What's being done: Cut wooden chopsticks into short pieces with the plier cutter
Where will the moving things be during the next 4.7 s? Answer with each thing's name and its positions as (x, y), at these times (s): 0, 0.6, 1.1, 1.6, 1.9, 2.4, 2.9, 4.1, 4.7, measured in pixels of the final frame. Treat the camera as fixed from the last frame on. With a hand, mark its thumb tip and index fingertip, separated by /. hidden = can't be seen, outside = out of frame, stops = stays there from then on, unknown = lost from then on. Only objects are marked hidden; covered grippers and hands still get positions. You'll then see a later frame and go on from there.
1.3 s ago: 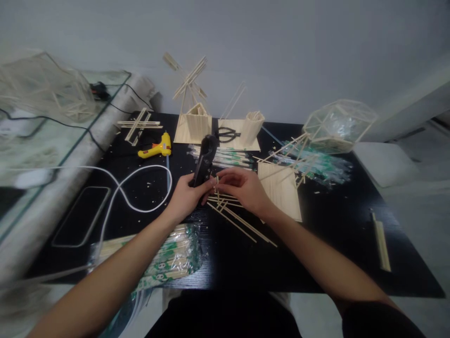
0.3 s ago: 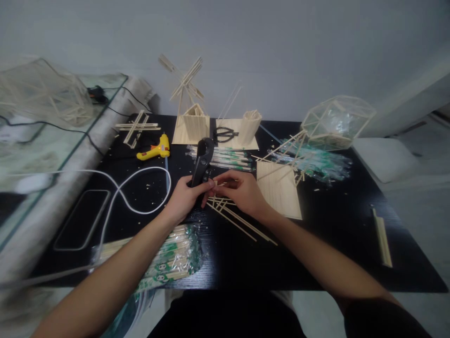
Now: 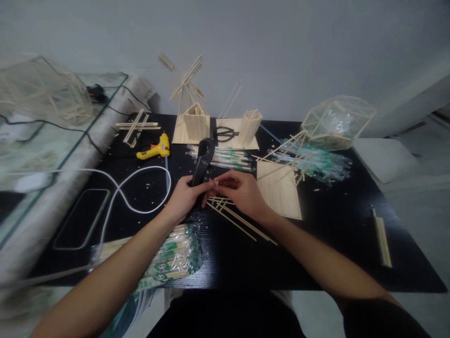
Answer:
black plier cutter: (202, 163) (202, 164) (206, 167) (207, 168) (206, 166) (184, 157) (195, 161) stops
short wooden chopstick piece: (214, 186) (218, 179) (218, 179) (217, 180) (218, 178) (210, 176) stops
left hand: (218, 181)/(214, 188) (221, 184)/(215, 184) (221, 184)/(217, 187) (221, 186)/(218, 189) (222, 186)/(216, 187) (209, 175)/(205, 172) (216, 181)/(209, 179) (217, 186)/(211, 181) (216, 185)/(212, 181)
right hand: (212, 188)/(215, 183) (218, 179)/(223, 173) (217, 179)/(222, 175) (217, 180)/(217, 172) (222, 175)/(224, 172) (217, 184)/(220, 181) (213, 191)/(217, 186) (212, 202)/(208, 200) (211, 201)/(206, 198)

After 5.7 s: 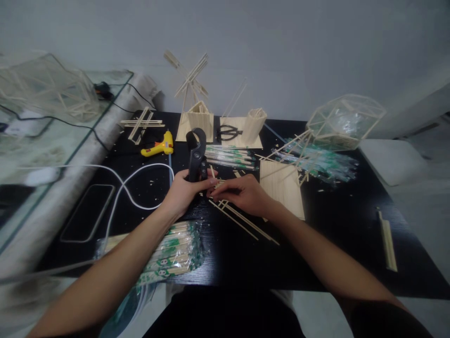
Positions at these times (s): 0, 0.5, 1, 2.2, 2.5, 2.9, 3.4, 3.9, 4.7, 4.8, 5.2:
black plier cutter: (197, 157) (191, 154) (195, 157) (198, 158) (198, 157) (196, 156) (196, 157) (210, 165) (218, 174) stops
short wooden chopstick piece: (214, 176) (211, 176) (213, 177) (214, 178) (215, 178) (213, 178) (213, 178) (229, 164) (227, 167) stops
left hand: (219, 182)/(213, 174) (217, 179)/(212, 169) (220, 180)/(213, 170) (219, 181)/(213, 177) (220, 181)/(214, 177) (219, 181)/(212, 176) (219, 178)/(213, 175) (209, 176)/(206, 163) (217, 183)/(214, 173) (217, 184)/(214, 176) (211, 186)/(210, 183)
right hand: (215, 198)/(210, 197) (216, 195)/(214, 186) (214, 185)/(212, 193) (215, 187)/(214, 195) (215, 187)/(214, 195) (215, 186)/(214, 194) (214, 187)/(215, 194) (235, 170)/(230, 172) (236, 173)/(230, 177) stops

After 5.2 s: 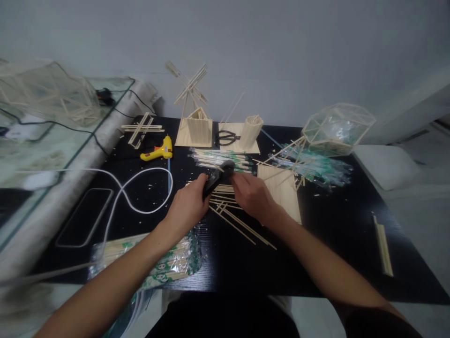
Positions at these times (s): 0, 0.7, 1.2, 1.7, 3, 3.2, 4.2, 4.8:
black plier cutter: (216, 179) (210, 176) (213, 184) (220, 196) (220, 175) (216, 173) (213, 169) (213, 171)
short wooden chopstick piece: (226, 174) (233, 178) (228, 177) (233, 187) hidden hidden hidden hidden
left hand: (210, 190)/(208, 188) (208, 182)/(201, 180) (215, 184)/(203, 198) (224, 197)/(207, 206) (213, 178)/(203, 199) (215, 179)/(203, 196) (211, 176)/(199, 194) (212, 177)/(199, 195)
right hand: (234, 178)/(228, 182) (236, 185)/(236, 189) (234, 178)/(235, 185) (231, 185)/(232, 189) (310, 189)/(311, 189) (300, 207)/(302, 205) (243, 135)/(248, 124) (250, 123)/(249, 123)

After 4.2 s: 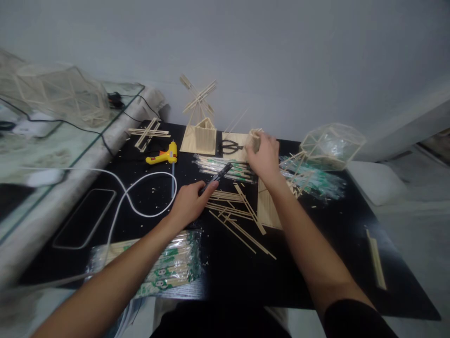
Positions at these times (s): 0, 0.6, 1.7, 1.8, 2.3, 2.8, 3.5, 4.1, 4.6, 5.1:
black plier cutter: (219, 177) (219, 178) (218, 182) (215, 177) (209, 171) (211, 172) (211, 173) (205, 170) (207, 171) (215, 184)
short wooden chopstick piece: (225, 217) (225, 217) (225, 217) (225, 217) (226, 214) (221, 190) (224, 188) (218, 189) (219, 195) (224, 191)
left hand: (217, 183)/(204, 200) (217, 183)/(203, 200) (224, 195)/(219, 197) (222, 192)/(216, 197) (217, 187)/(213, 187) (222, 188)/(215, 192) (223, 193)/(218, 193) (216, 184)/(211, 184) (220, 187)/(215, 189) (225, 201)/(221, 184)
right hand: (248, 146)/(253, 136) (254, 135)/(252, 134) (225, 187)/(229, 181) (225, 193)/(230, 186) (232, 214)/(231, 220) (223, 191)/(225, 191) (227, 186)/(228, 184) (221, 197)/(222, 196) (218, 202)/(219, 203) (222, 190)/(222, 194)

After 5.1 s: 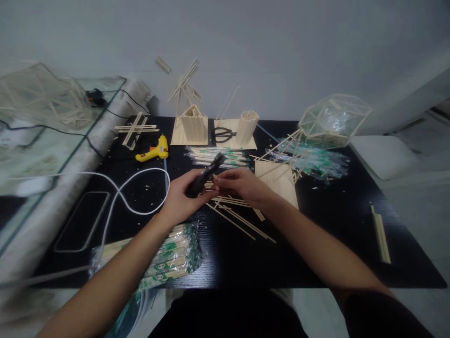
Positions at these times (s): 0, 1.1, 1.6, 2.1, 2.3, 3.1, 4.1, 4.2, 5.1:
black plier cutter: (205, 176) (211, 182) (212, 183) (211, 183) (211, 184) (207, 181) (205, 172) (206, 172) (212, 177)
short wooden chopstick piece: (214, 182) (215, 175) (214, 175) (214, 174) (214, 174) (220, 178) (225, 163) (225, 164) (220, 167)
left hand: (217, 192)/(212, 174) (215, 194)/(214, 178) (215, 195)/(216, 178) (215, 196)/(215, 178) (215, 196)/(215, 178) (216, 194)/(211, 175) (207, 179)/(200, 170) (207, 179)/(201, 170) (212, 186)/(205, 181)
right hand: (211, 181)/(214, 185) (211, 187)/(212, 187) (212, 185)/(215, 190) (212, 186)/(213, 189) (212, 186)/(213, 189) (216, 180)/(218, 184) (225, 168)/(224, 173) (225, 168)/(223, 174) (229, 172)/(222, 178)

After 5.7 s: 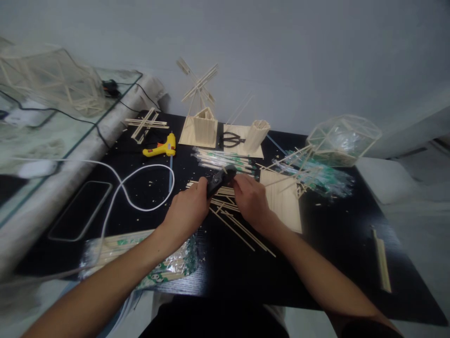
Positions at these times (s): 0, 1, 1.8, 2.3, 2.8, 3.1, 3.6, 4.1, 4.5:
black plier cutter: (219, 180) (212, 180) (219, 193) (221, 194) (218, 175) (219, 174) (221, 175) (218, 172) (215, 166)
short wooden chopstick piece: (229, 175) (247, 181) (237, 189) (239, 189) (238, 174) hidden hidden hidden hidden
left hand: (210, 192)/(205, 192) (215, 184)/(206, 195) (221, 194)/(210, 200) (223, 196)/(205, 206) (214, 179)/(201, 197) (214, 179)/(201, 198) (215, 180)/(201, 198) (209, 179)/(207, 191) (209, 176)/(209, 184)
right hand: (236, 179)/(228, 185) (238, 167)/(240, 172) (231, 179)/(234, 186) (231, 182)/(234, 187) (236, 176)/(237, 182) (239, 179)/(240, 183) (246, 176)/(244, 179) (289, 235)/(295, 242) (314, 196)/(320, 194)

